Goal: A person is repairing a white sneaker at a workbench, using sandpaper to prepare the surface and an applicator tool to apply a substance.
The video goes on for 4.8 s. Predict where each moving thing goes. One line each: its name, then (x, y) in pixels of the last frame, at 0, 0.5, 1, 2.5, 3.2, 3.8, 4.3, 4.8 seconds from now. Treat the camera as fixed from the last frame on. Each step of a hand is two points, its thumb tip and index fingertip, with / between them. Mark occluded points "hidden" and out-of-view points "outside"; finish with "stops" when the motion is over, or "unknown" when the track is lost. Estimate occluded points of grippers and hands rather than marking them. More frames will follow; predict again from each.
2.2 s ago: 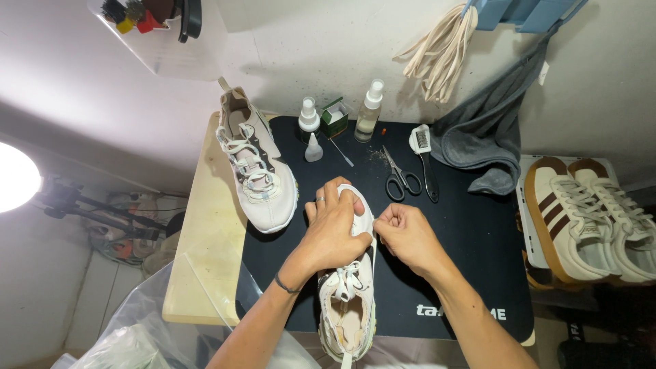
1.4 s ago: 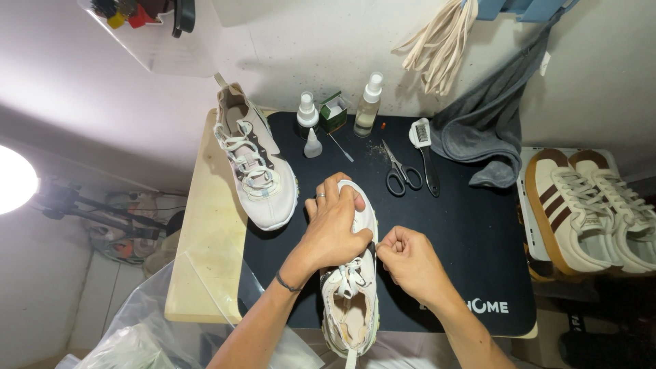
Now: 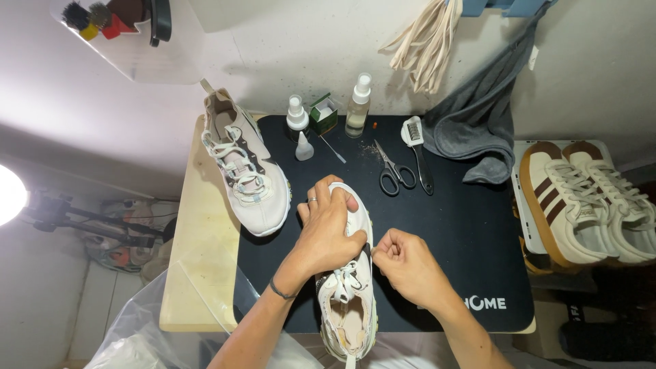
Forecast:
small piece of sandpaper: (371, 251) (369, 240) (365, 214) (368, 247) (369, 232) (375, 207) (380, 187) (388, 205)
right hand: (378, 253)/(383, 262) (375, 243)/(378, 249) (372, 216)/(373, 220) (375, 249)/(378, 255) (374, 231)/(378, 237) (376, 233)/(377, 239) (385, 186)/(382, 194) (392, 210)/(390, 208)

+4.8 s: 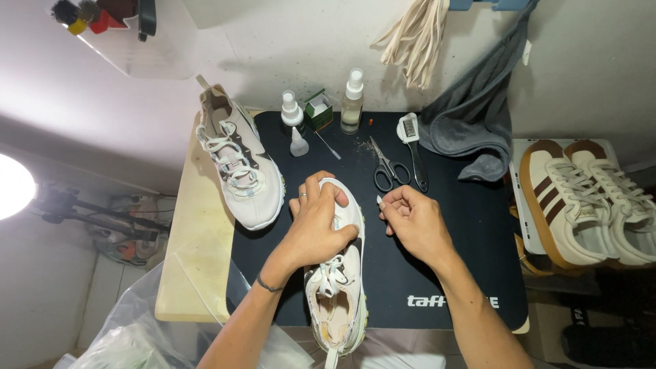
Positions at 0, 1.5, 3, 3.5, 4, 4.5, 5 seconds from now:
white sneaker with dark swoosh: (335, 269) (338, 253) (337, 220) (331, 213) (326, 211) (334, 211) (338, 200)
left hand: (351, 234)/(342, 210) (333, 268)/(323, 215) (350, 261)/(303, 192) (344, 253)/(300, 186) (346, 249)/(291, 186) (339, 238)/(292, 188) (353, 249)/(346, 211)
right hand: (384, 206)/(383, 205) (384, 206)/(385, 202) (368, 214)/(342, 218) (363, 229)/(341, 223) (357, 260)/(338, 210) (369, 245)/(340, 217) (372, 235)/(347, 221)

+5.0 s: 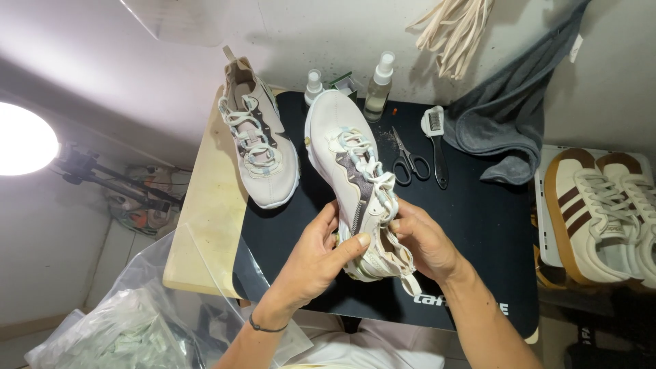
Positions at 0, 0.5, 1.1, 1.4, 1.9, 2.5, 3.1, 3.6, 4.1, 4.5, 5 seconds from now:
white sneaker with dark swoosh: (356, 184) (356, 178) (363, 172) (358, 172) (365, 178) (367, 188) (332, 207) (341, 217) (363, 227) (370, 245) (392, 254)
small piece of sandpaper: hidden hidden hidden hidden hidden hidden hidden (393, 202) (410, 195) (413, 198) hidden
left hand: (368, 235)/(363, 196) (366, 235)/(355, 192) (365, 243)/(343, 189) (358, 244)/(341, 191) (374, 248)/(341, 202) (371, 216)/(346, 179) (326, 191)/(323, 165) (330, 188)/(350, 184) (354, 200)/(348, 194) (357, 205)/(346, 220) (373, 203)/(341, 203)
right hand: (388, 224)/(363, 208) (373, 247)/(362, 217) (372, 240)/(372, 205) (368, 238)/(371, 191) (381, 238)/(370, 195) (360, 227)/(352, 199) (396, 198)/(365, 208) (386, 207)/(392, 194) (412, 192)/(412, 195) (424, 189)/(415, 185) (368, 172)/(366, 158)

